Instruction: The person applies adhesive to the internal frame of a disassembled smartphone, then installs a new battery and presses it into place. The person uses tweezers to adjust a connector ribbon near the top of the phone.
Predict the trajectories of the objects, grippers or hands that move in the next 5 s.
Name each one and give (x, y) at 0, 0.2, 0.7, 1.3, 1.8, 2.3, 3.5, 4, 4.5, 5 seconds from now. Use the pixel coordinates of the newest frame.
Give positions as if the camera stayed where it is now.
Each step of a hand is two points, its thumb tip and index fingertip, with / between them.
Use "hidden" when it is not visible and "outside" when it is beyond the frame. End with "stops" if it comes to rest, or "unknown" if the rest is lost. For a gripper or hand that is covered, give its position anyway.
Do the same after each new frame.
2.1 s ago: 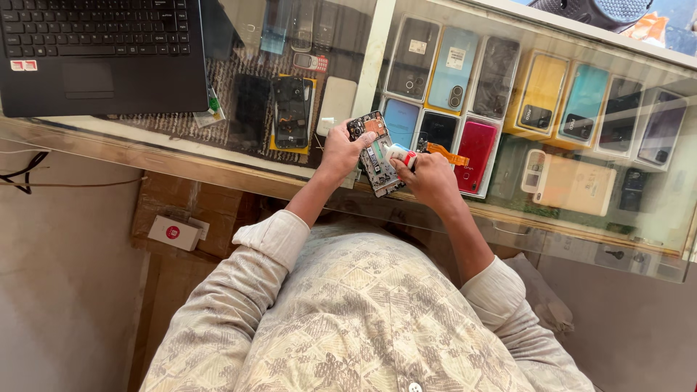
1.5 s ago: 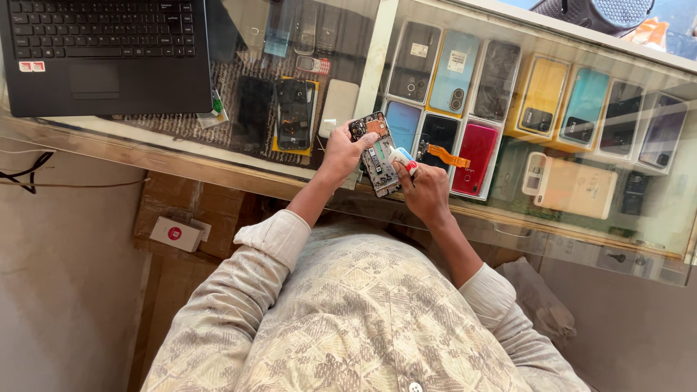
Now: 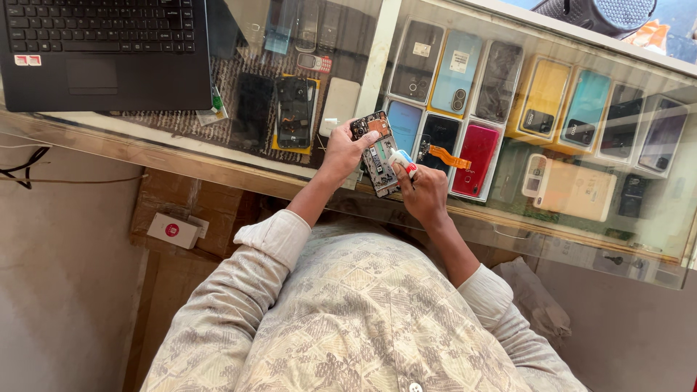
white, blue and red adhesive tube: (404, 163) (403, 165) (402, 169) (399, 173) (402, 178) (401, 180) (402, 181) (406, 182) stops
left hand: (377, 133)/(375, 124) (377, 133)/(375, 126) (376, 136)/(375, 129) (376, 138)/(375, 131) (376, 140)/(376, 132) stops
right hand: (393, 165)/(399, 175) (393, 167)/(398, 177) (392, 173)/(397, 183) (390, 175)/(394, 183) (394, 180)/(398, 191) (392, 182)/(397, 193) (393, 184)/(398, 194) (396, 184)/(401, 194) (397, 185)/(402, 195) (398, 190)/(403, 199)

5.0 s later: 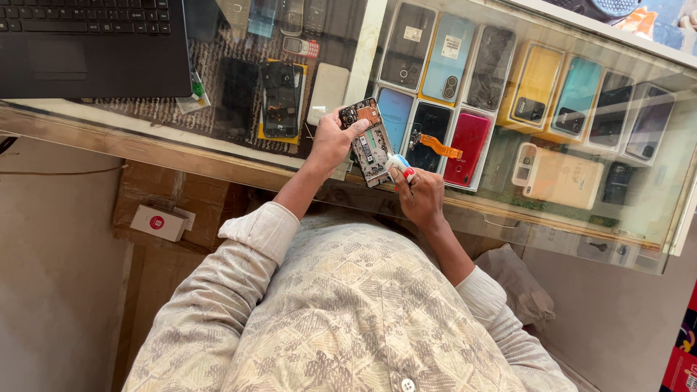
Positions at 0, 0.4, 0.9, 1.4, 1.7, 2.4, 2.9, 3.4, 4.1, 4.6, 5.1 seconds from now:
right hand: (392, 170)/(397, 179) (394, 171)/(398, 185) (393, 173)/(399, 187) (389, 171)/(392, 181) (390, 171)/(394, 186) (396, 173)/(402, 187) (398, 175)/(403, 188) (396, 169)/(399, 180) (392, 178)/(398, 191) stops

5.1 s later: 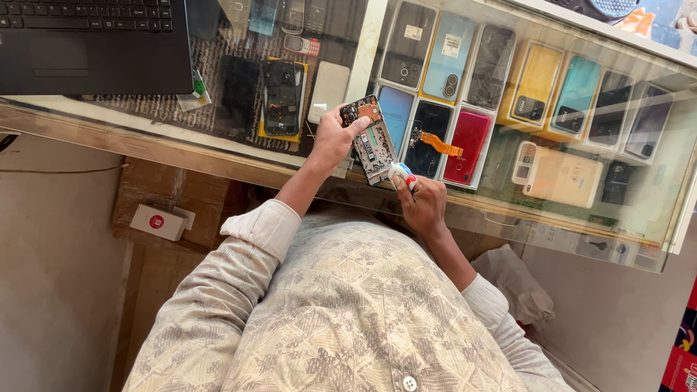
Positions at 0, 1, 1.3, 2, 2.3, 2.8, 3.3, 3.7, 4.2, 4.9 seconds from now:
right hand: (395, 177)/(402, 191) (393, 179)/(399, 192) (390, 178)/(397, 192) (389, 180)/(395, 193) (389, 181)/(394, 191) (387, 181)/(392, 191) (387, 178)/(393, 190) (388, 182)/(391, 192) (383, 178)/(391, 193) (383, 185)/(386, 189)

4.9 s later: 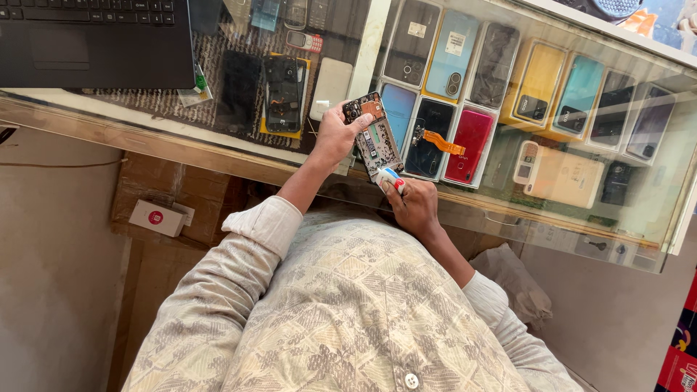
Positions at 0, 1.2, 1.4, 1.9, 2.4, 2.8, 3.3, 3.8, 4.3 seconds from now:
white, blue and red adhesive tube: (392, 180) (386, 179) (385, 178) (386, 172) (384, 169) (382, 166) (379, 161) stops
right hand: (384, 183)/(387, 188) (378, 182)/(382, 188) (377, 182)/(381, 186) (378, 177)/(381, 181) (376, 173)/(379, 179) (374, 170)/(377, 174) (371, 165)/(374, 169) stops

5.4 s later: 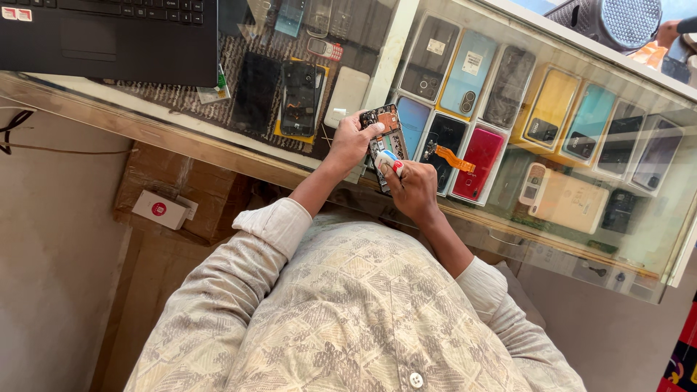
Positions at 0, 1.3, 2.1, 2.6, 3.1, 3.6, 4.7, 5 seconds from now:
white, blue and red adhesive tube: (390, 161) (389, 155) (393, 161) (396, 163) (398, 166) (398, 167) (399, 177) (399, 178)
right hand: (382, 165)/(388, 175) (380, 159)/(388, 172) (384, 166)/(390, 178) (386, 165)/(392, 178) (390, 168)/(394, 178) (388, 170)/(394, 180) (391, 180)/(395, 188) (391, 181)/(394, 186)

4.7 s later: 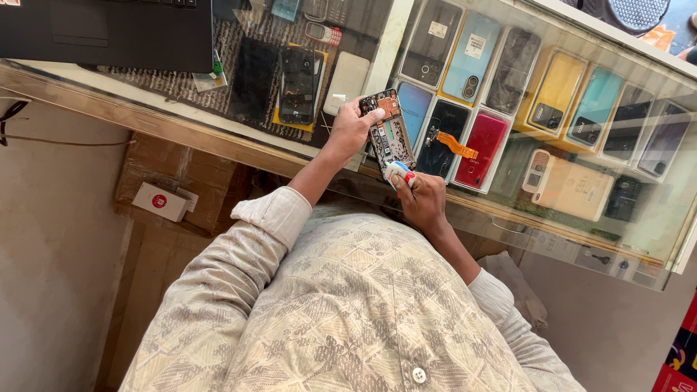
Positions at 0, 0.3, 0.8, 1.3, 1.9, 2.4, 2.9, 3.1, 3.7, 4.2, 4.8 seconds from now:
white, blue and red adhesive tube: (401, 173) (401, 174) (400, 175) (403, 177) (410, 175) (406, 168) (411, 166) (412, 165) (411, 158) stops
right hand: (393, 176)/(397, 184) (392, 177)/(395, 182) (392, 177)/(394, 183) (396, 180)/(398, 184) (402, 177)/(401, 180) (397, 170)/(401, 180) (401, 168)/(402, 173) (403, 167)/(404, 173) (403, 160)/(404, 170) stops

